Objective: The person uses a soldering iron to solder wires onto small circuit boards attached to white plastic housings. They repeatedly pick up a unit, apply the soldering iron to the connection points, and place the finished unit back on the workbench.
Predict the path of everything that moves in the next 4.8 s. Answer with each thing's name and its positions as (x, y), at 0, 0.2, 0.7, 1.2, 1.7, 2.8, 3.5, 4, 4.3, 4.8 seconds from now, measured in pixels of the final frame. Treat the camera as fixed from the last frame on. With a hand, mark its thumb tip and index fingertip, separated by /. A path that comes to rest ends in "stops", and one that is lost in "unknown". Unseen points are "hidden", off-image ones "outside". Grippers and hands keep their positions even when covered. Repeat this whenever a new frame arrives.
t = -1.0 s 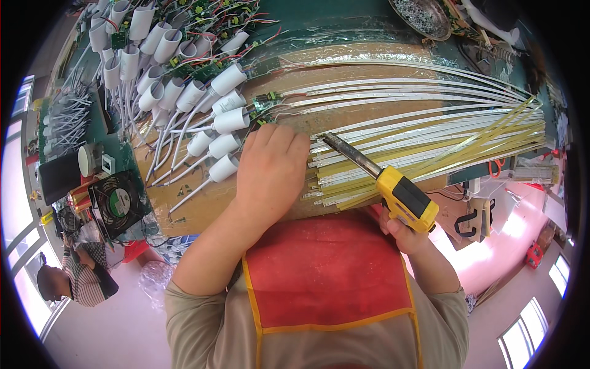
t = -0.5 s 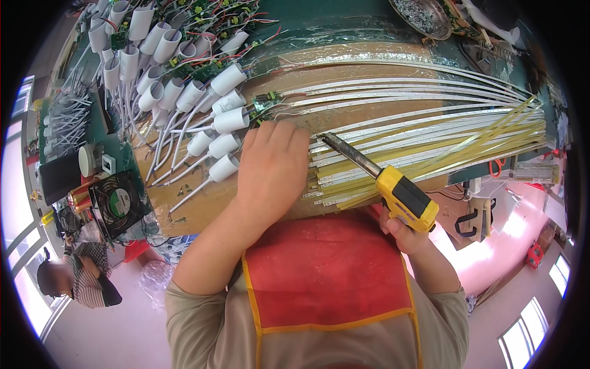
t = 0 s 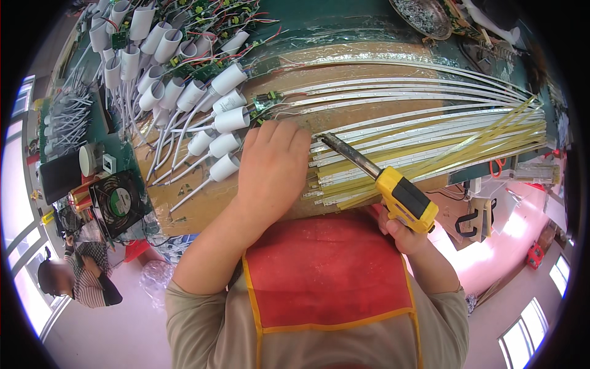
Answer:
yellow and black soldering gun: (398, 193) (397, 192) (412, 190) (420, 177) (415, 179) (423, 176) stops
white plastic housing with cable and circuit board: hidden hidden hidden hidden hidden (255, 156) (251, 160) (223, 163) (220, 170) (225, 173)
right hand: (383, 225)/(385, 208) (382, 224)/(383, 208) (393, 221)/(391, 206) (400, 212)/(398, 174) (395, 209)/(394, 203) (406, 212)/(401, 171) (407, 214)/(403, 172) (406, 216)/(401, 173) stops

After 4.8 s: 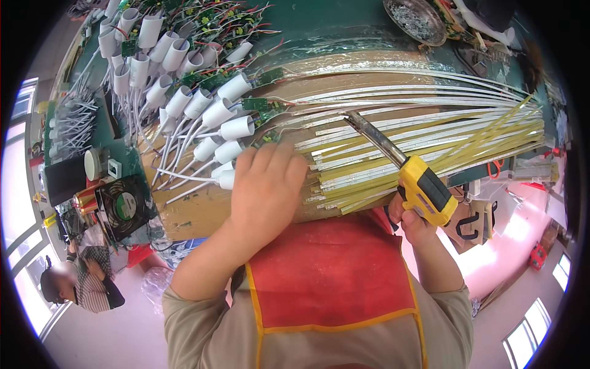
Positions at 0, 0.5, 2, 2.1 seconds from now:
yellow and black soldering gun: (421, 184) (419, 187) (396, 192) (396, 192)
white plastic housing with cable and circuit board: (230, 179) (235, 173) (236, 157) (236, 157)
left hand: (294, 175)/(298, 160) (304, 180)/(308, 166) (300, 146)/(310, 136) (300, 145)/(310, 136)
right hand: (404, 218)/(398, 178) (399, 221)/(397, 182) (382, 224)/(385, 207) (382, 224)/(385, 207)

